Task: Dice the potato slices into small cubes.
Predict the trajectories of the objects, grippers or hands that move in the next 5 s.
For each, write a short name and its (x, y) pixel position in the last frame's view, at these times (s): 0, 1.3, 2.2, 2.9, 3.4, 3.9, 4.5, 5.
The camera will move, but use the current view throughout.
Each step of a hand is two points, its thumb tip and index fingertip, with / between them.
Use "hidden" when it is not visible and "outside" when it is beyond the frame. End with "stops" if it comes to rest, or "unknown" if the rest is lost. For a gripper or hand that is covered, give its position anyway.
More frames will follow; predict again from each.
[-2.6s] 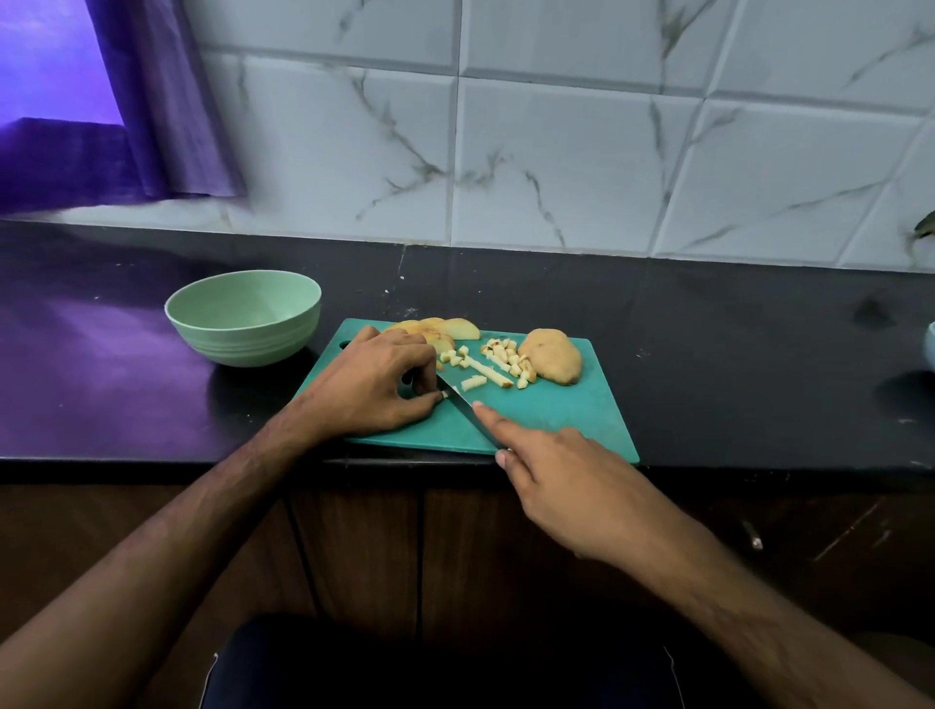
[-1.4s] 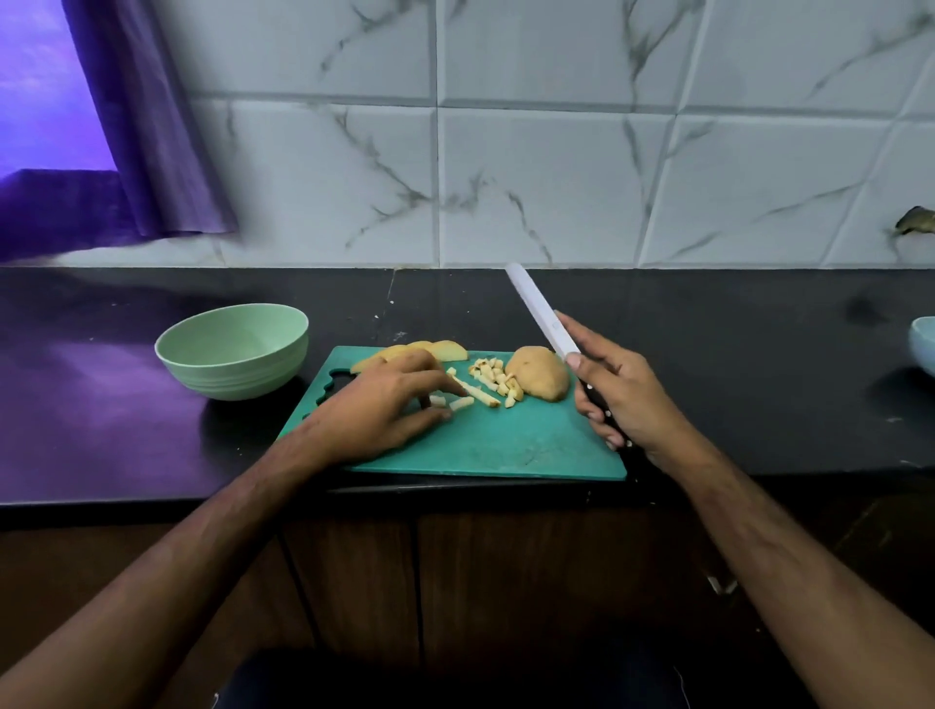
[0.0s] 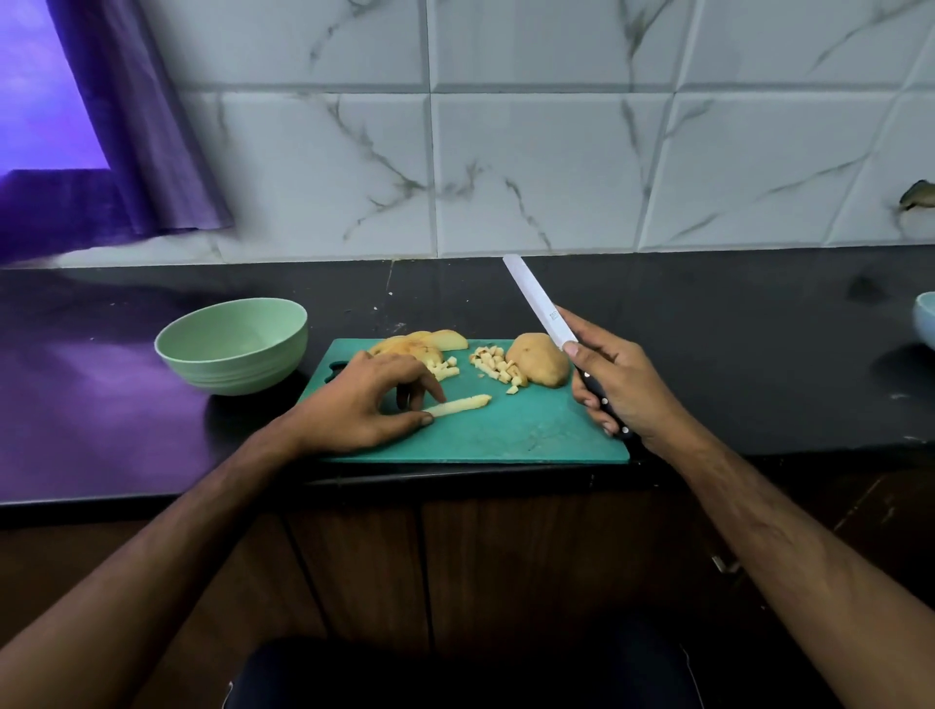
black-handled kitchen knife: (571, 351) (520, 430) (534, 424) (504, 423) (512, 434) (509, 433) (498, 435) (487, 440)
right hand: (570, 344)/(556, 304) (529, 437)/(498, 391) (537, 421)/(502, 378) (525, 434)/(491, 375) (518, 437)/(488, 389) (516, 441)/(486, 391) (506, 442)/(478, 392) (494, 446)/(468, 396)

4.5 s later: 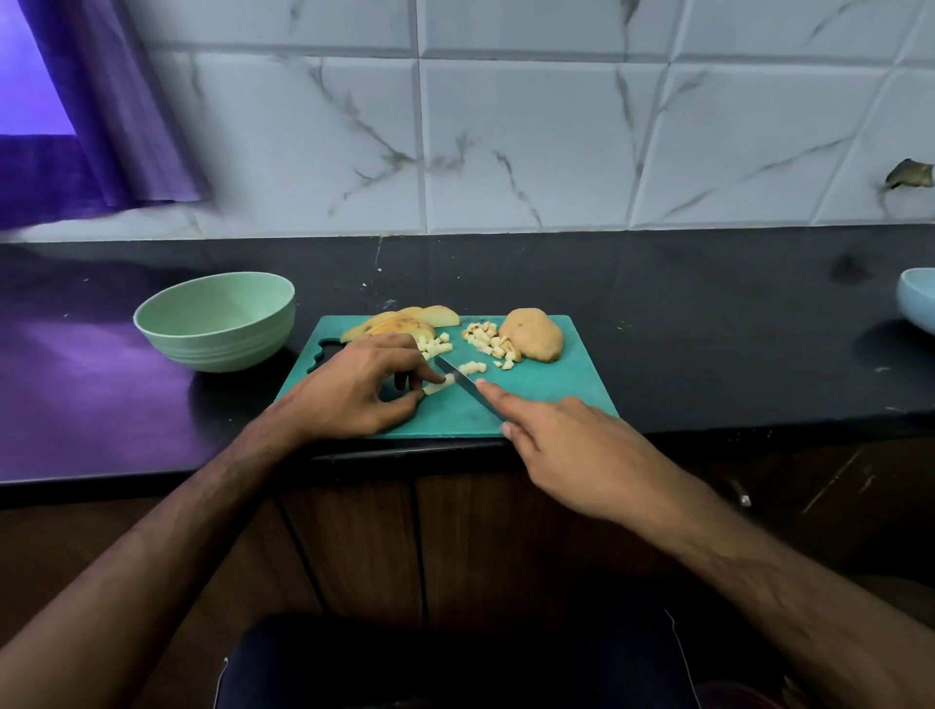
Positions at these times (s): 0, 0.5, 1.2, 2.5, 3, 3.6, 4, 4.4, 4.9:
black-handled kitchen knife: (494, 409) (483, 414) (487, 406) (496, 428) (451, 402) (515, 362) (571, 350) (600, 375) (577, 325)
thin potato stick: (438, 384) (435, 388) (437, 384) (456, 373) (456, 373) hidden hidden hidden hidden
left hand: (423, 394)/(443, 382) (423, 393)/(438, 388) (423, 392)/(435, 385) (413, 373)/(406, 366) (373, 347)/(393, 317) (379, 350)/(394, 319) (383, 352)/(395, 325) stops
right hand: (502, 415)/(473, 367) (490, 420)/(463, 370) (494, 410)/(465, 363) (503, 436)/(463, 387) (464, 399)/(428, 355) (518, 351)/(481, 330) (568, 327)/(531, 316) (591, 354)/(553, 344) (577, 306)/(547, 282)

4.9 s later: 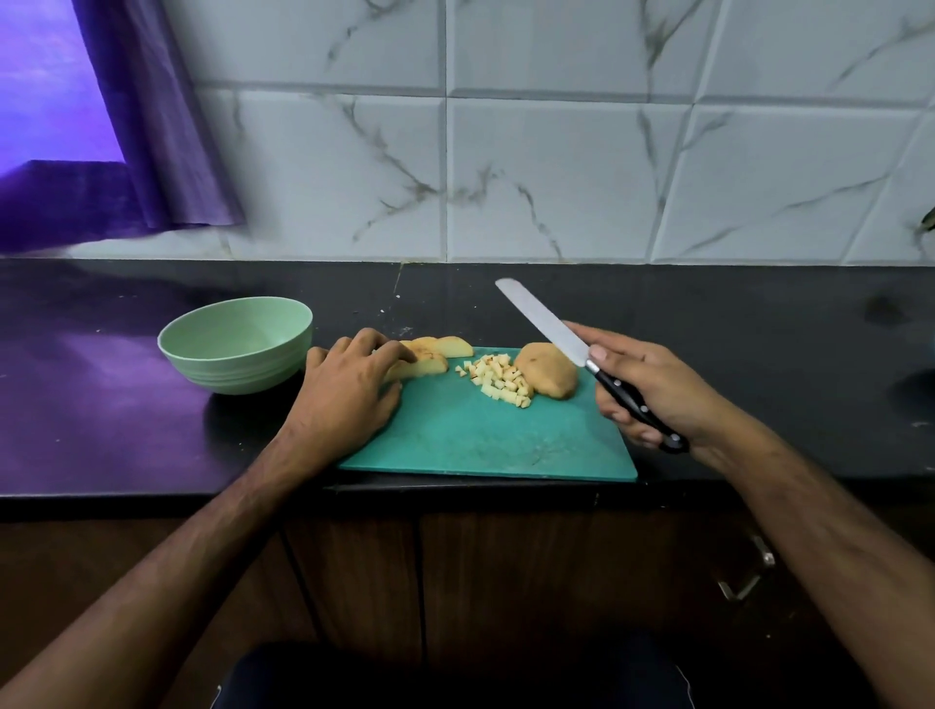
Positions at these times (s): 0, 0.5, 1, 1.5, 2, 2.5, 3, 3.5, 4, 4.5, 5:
black-handled kitchen knife: (590, 365) (513, 357) (511, 361) (511, 362) (510, 363) (505, 370) (507, 420) (486, 414) (458, 393) (516, 439) (524, 430)
potato slice: (419, 365) (418, 365) (418, 365) (419, 365) (424, 371) (427, 393) (443, 400) stops
left hand: (400, 383)/(409, 355) (401, 382)/(403, 360) (395, 381)/(395, 363) (398, 383)/(395, 358) (404, 374)/(399, 365) (410, 398)/(425, 382) (437, 405)/(429, 386) (435, 408)/(425, 391) (440, 411)/(424, 402) (441, 405)/(422, 402) (433, 401)/(422, 399)
right hand: (591, 346)/(561, 320) (515, 346)/(498, 309) (514, 348)/(495, 314) (514, 350)/(495, 316) (514, 351)/(495, 318) (507, 354)/(485, 322) (504, 417)/(479, 387) (486, 412)/(454, 374) (490, 392)/(455, 387) (519, 437)/(477, 394) (528, 428)/(496, 382)

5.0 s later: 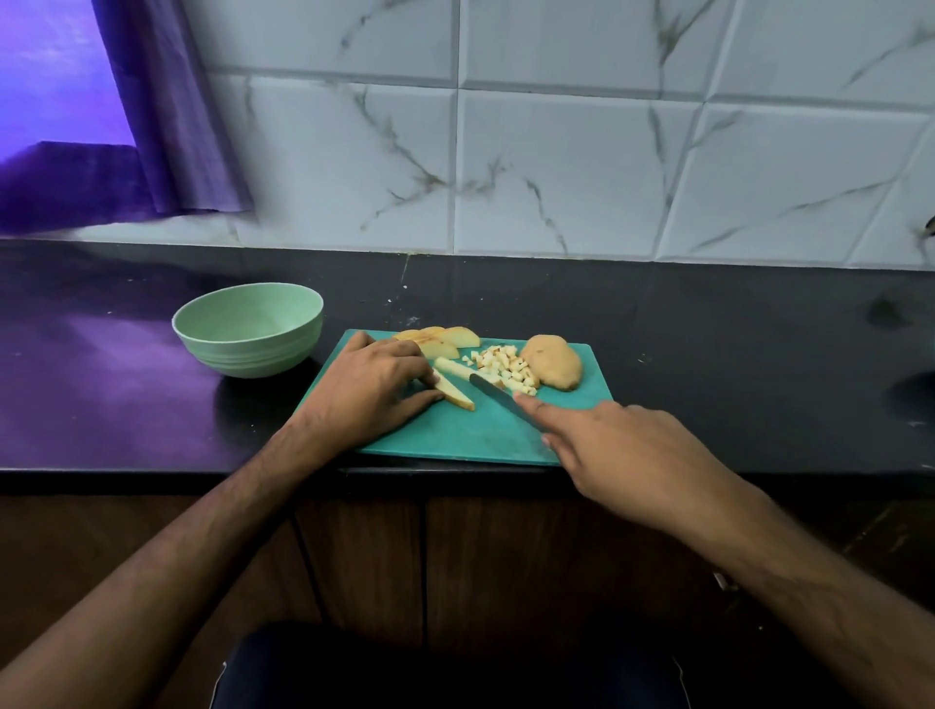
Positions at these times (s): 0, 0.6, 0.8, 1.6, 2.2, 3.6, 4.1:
black-handled kitchen knife: (532, 418) (471, 397) (463, 396) (519, 415) (524, 418) (508, 430) (507, 421)
left hand: (442, 389)/(430, 387) (443, 390)/(425, 391) (443, 391)/(426, 393) (431, 391)/(431, 378) (438, 398)/(435, 395) (428, 403)/(436, 395) (427, 405)/(430, 398)
right hand: (536, 415)/(505, 370) (492, 401)/(459, 363) (479, 396)/(449, 361) (524, 411)/(491, 371) (523, 416)/(491, 376) (510, 429)/(478, 381) (512, 421)/(480, 370)

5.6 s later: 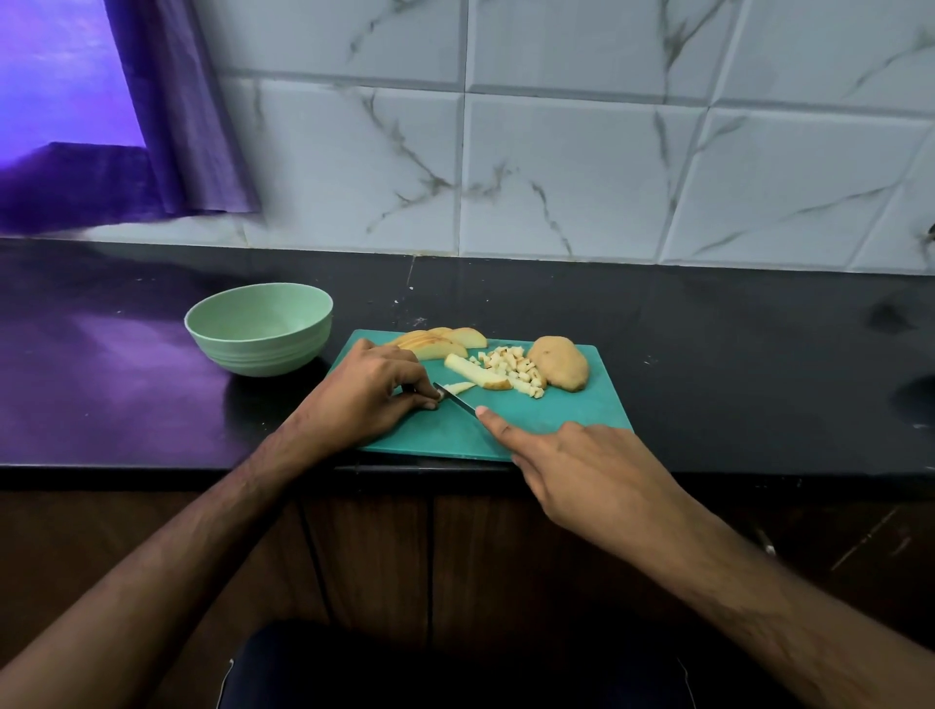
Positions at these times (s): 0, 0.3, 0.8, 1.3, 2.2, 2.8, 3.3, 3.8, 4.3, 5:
black-handled kitchen knife: (482, 418) (480, 417) (503, 426) (495, 436) (486, 440) (585, 367) (598, 351) stops
small bunch of diced potato: hidden hidden hidden hidden (440, 386) (436, 389) (477, 393) (469, 392) (510, 396) (536, 398)
left hand: (433, 407)/(435, 404) (432, 406)/(433, 404) (439, 395)/(435, 384) (435, 397)/(423, 379) (428, 400)/(417, 379) (446, 397)/(445, 380) (474, 394)/(481, 388) (436, 402)/(459, 378) (501, 402)/(512, 387) (480, 382)/(473, 370)
right hand: (507, 439)/(475, 381) (508, 442)/(474, 383) (509, 428)/(480, 379) (494, 437)/(467, 386) (489, 443)/(459, 390) (585, 355)/(558, 310) (602, 339)/(592, 294) stops

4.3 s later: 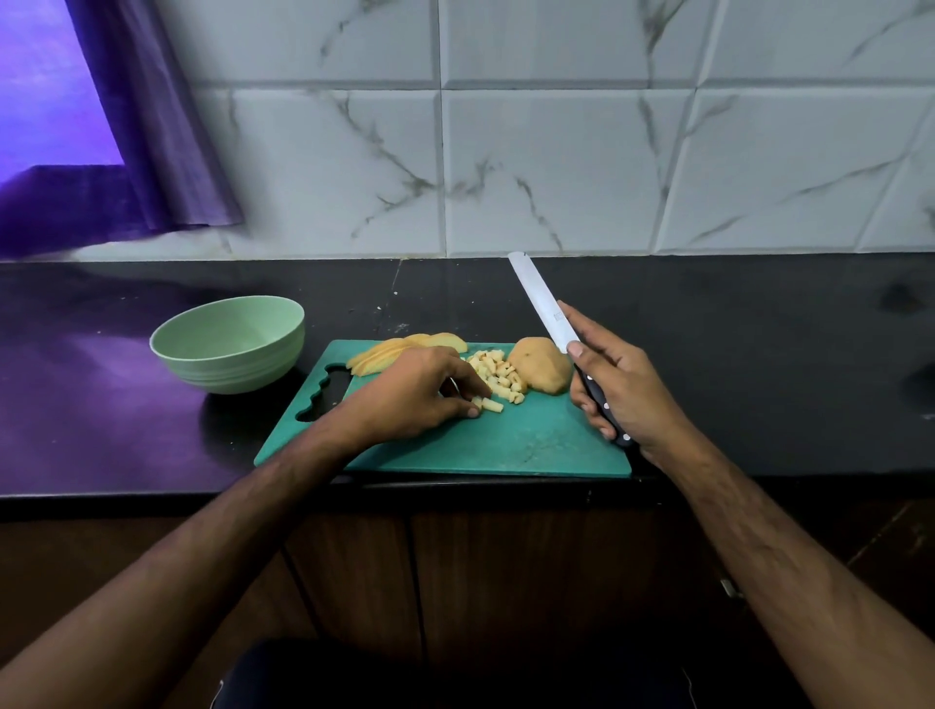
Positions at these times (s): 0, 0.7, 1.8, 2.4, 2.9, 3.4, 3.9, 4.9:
black-handled kitchen knife: (573, 354) (574, 354) (573, 357) (542, 402) (532, 445) (498, 440) (499, 449) (493, 452)
thick potato stick: (456, 383) (455, 387) (428, 355) (426, 411) (425, 418) (422, 418) stops
small bunch of diced potato: (488, 403) (513, 406) stops
left hand: (478, 410)/(491, 394) (455, 391)/(449, 377) (442, 361)/(424, 340) (412, 420)/(429, 406) (390, 434)/(434, 415) stops
right hand: (577, 343)/(565, 297) (575, 341)/(564, 296) (575, 343)/(563, 298) (533, 390)/(505, 348) (522, 440)/(486, 393) (503, 444)/(474, 390) (501, 450)/(470, 394) (498, 447)/(465, 390)

